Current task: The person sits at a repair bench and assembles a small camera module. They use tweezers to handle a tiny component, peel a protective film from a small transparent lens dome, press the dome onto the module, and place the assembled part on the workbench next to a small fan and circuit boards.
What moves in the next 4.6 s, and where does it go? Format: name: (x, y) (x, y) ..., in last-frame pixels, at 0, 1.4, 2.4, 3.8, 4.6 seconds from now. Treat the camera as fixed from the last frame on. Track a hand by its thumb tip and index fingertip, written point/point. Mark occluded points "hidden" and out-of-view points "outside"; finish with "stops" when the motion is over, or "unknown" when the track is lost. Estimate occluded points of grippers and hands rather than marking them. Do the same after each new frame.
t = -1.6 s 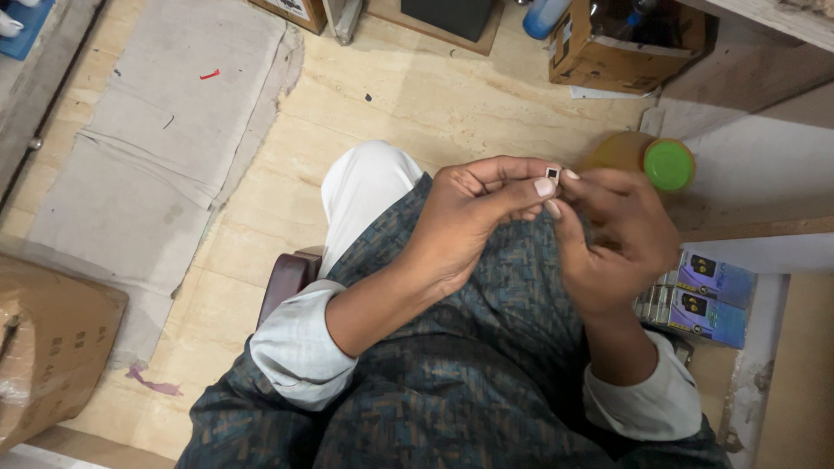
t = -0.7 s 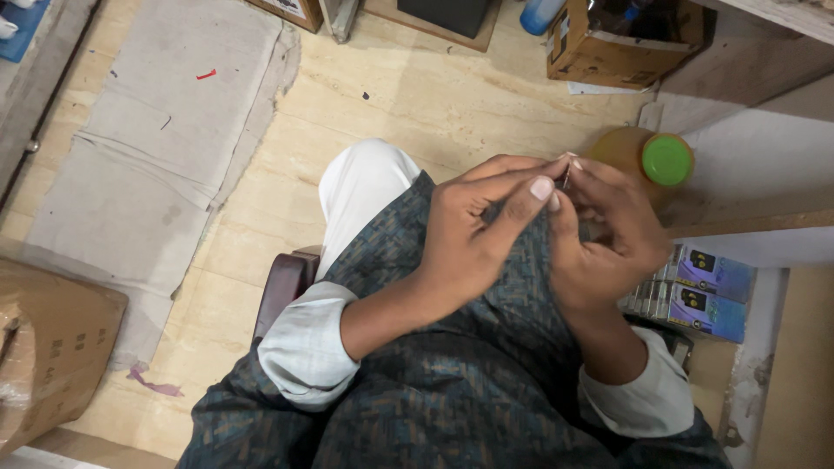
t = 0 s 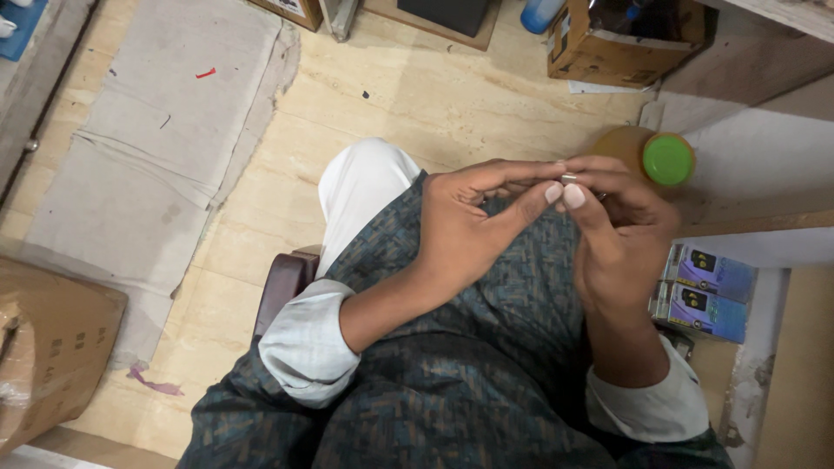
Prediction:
small square camera module: (569, 179) (561, 103) outside hidden hidden
left hand: (549, 188)/(557, 163) (500, 128)/(508, 100) outside (605, 68)/(605, 69) (561, 41)/(563, 61)
right hand: (571, 192)/(575, 180) (562, 114)/(559, 107) outside unknown

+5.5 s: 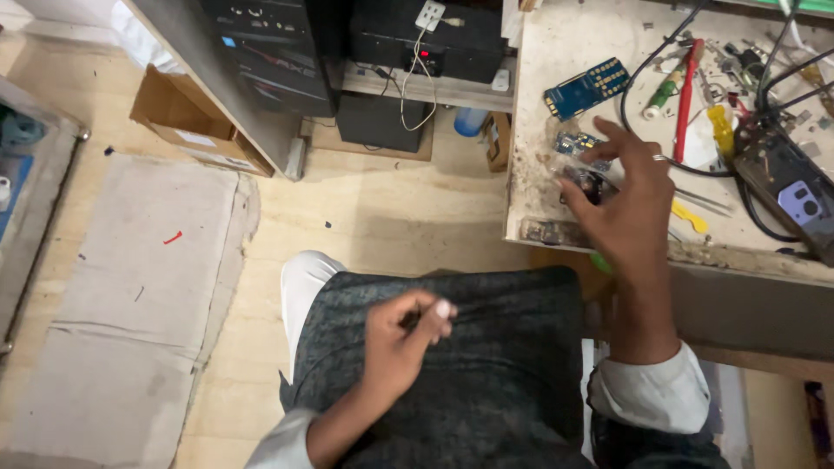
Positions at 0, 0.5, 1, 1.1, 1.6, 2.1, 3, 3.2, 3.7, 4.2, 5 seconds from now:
clear ribbed plastic dome: (568, 167) (565, 165) (563, 210) (560, 214) (540, 217) (552, 214) (544, 215) (544, 219) (543, 217) (544, 213) (512, 219)
left hand: (445, 304)/(450, 312) (523, 187)/(521, 162) (538, 224)/(551, 221) (535, 228)/(547, 221) (519, 243)/(529, 227) (523, 249)/(532, 221) (510, 241)/(521, 220) (512, 242)/(521, 225) (513, 245)/(526, 234) (513, 242)/(521, 219) (484, 241)/(491, 233)
right hand: (559, 185)/(594, 125) (555, 190)/(598, 126) (560, 239)/(597, 204) (569, 233)/(590, 214) (545, 236)/(565, 224) (539, 248)/(557, 231) (547, 259)/(554, 258) (551, 250)/(571, 231) (546, 235)/(562, 225) (538, 237)/(548, 234) (646, 209)/(649, 201)

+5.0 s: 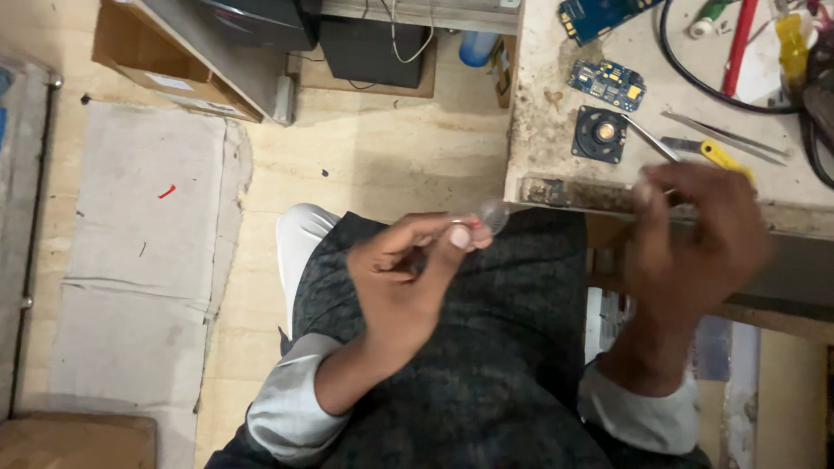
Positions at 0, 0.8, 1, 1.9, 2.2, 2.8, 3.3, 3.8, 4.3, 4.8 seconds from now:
clear ribbed plastic dome: (481, 220) (474, 219) (478, 218) (471, 220) (469, 221) (480, 235) (484, 242) (485, 241) (486, 246) (478, 236)
long silver tweezers: (658, 147) (730, 154) (708, 167) (561, 252) (546, 242) (554, 270) (566, 255) (572, 266) (578, 250) (563, 236)
left hand: (460, 230)/(470, 219) (449, 217)/(470, 222) (450, 215)/(473, 222) (449, 219)/(464, 221) (449, 221)/(462, 222) (457, 233)/(475, 233) (463, 238)/(480, 238) (461, 240)/(479, 240) (464, 243)/(481, 238) (457, 232)/(476, 232)
right hand: (644, 188)/(647, 181) (771, 138)/(754, 130) (797, 182)/(771, 174) (543, 253)/(550, 242) (527, 243)/(544, 227) (518, 248)/(565, 236) (531, 250)/(553, 244) (530, 254)/(555, 245) (540, 251)/(553, 246) (525, 238)/(538, 236)

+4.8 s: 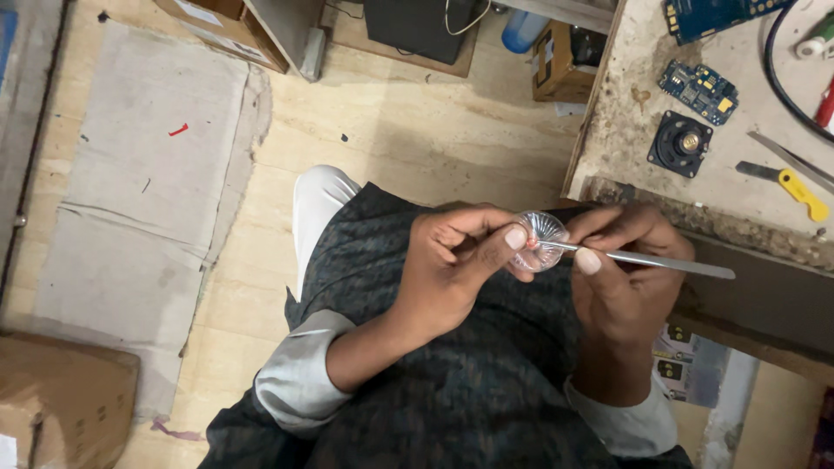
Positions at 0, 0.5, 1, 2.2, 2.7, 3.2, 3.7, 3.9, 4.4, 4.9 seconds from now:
clear ribbed plastic dome: (537, 241) (533, 236) (544, 243) (525, 231) (538, 229) (555, 231) (549, 227) (552, 230) (561, 244) (554, 245)
long silver tweezers: (637, 258) (643, 289) (653, 267) hidden (822, 127) stops
yellow-handled folding blade: (796, 188) (796, 188) (796, 188) (796, 188) (787, 178) (597, 287) (574, 284) (573, 286) (576, 291) (578, 294)
left hand: (517, 234)/(533, 236) (514, 230)/(530, 232) (524, 232)/(542, 240) (506, 224)/(518, 225) (519, 224)/(530, 222) (531, 232)/(542, 227) (535, 245)/(546, 241) (538, 244)/(544, 238) (541, 250)/(544, 241) (540, 255)/(547, 249)
right hand: (585, 251)/(597, 251) (574, 253)/(595, 255) (596, 259)/(610, 256) outside (788, 186)/(799, 169) (608, 262)/(616, 256) (575, 241)/(583, 230) (576, 242)/(581, 234) (572, 252)/(582, 241) (567, 253)/(577, 243)

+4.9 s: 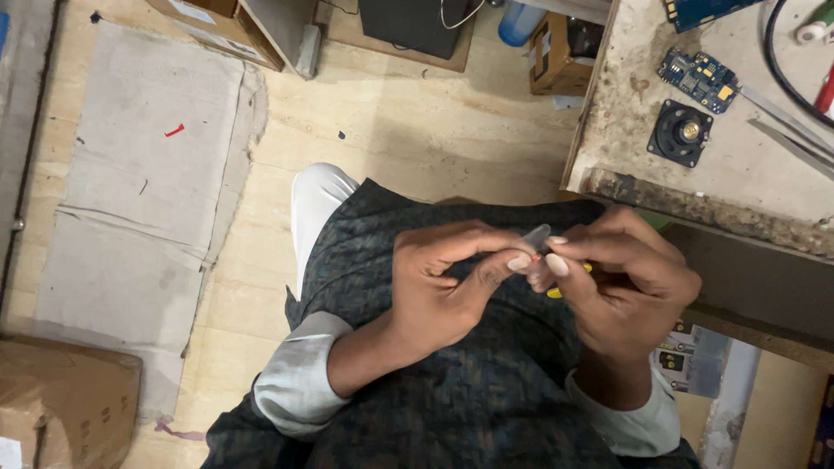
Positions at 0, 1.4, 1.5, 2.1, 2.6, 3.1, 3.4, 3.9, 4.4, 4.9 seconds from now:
yellow-handled folding blade: (558, 288) (528, 303) (529, 303) (526, 299) (528, 313) (531, 318) (528, 323) (529, 329) (527, 324) (531, 335)
left hand: (522, 251)/(528, 245) (517, 255)/(528, 238) (518, 258)/(528, 238) (521, 267)/(532, 245) (520, 271)/(532, 250) (513, 268)/(530, 246) (514, 271)/(532, 253) (515, 269)/(532, 248) (515, 268)/(530, 247) (511, 275)/(530, 253)

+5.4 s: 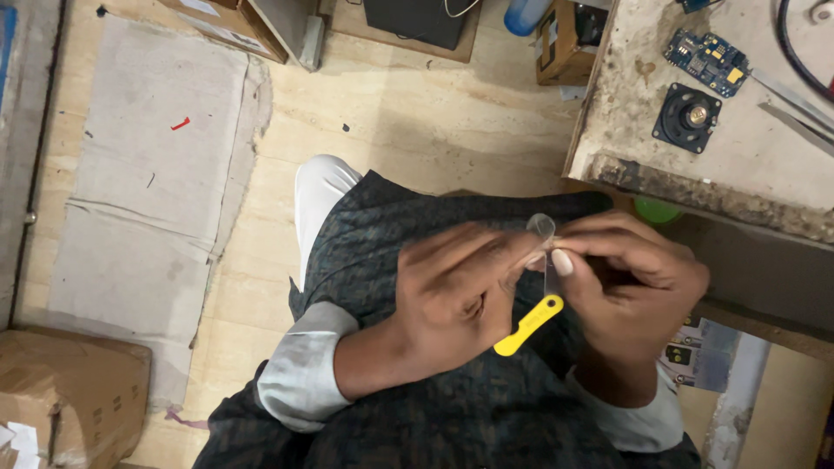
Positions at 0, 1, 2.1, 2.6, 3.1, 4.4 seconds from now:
yellow-handled folding blade: (536, 319) (534, 312) (538, 325) (538, 315) (531, 304) (552, 301)
left hand: (518, 256)/(537, 230) (523, 261)/(540, 242) (527, 255)/(540, 238) (526, 245)/(536, 224) (548, 253)/(543, 235) (523, 236)/(535, 232)

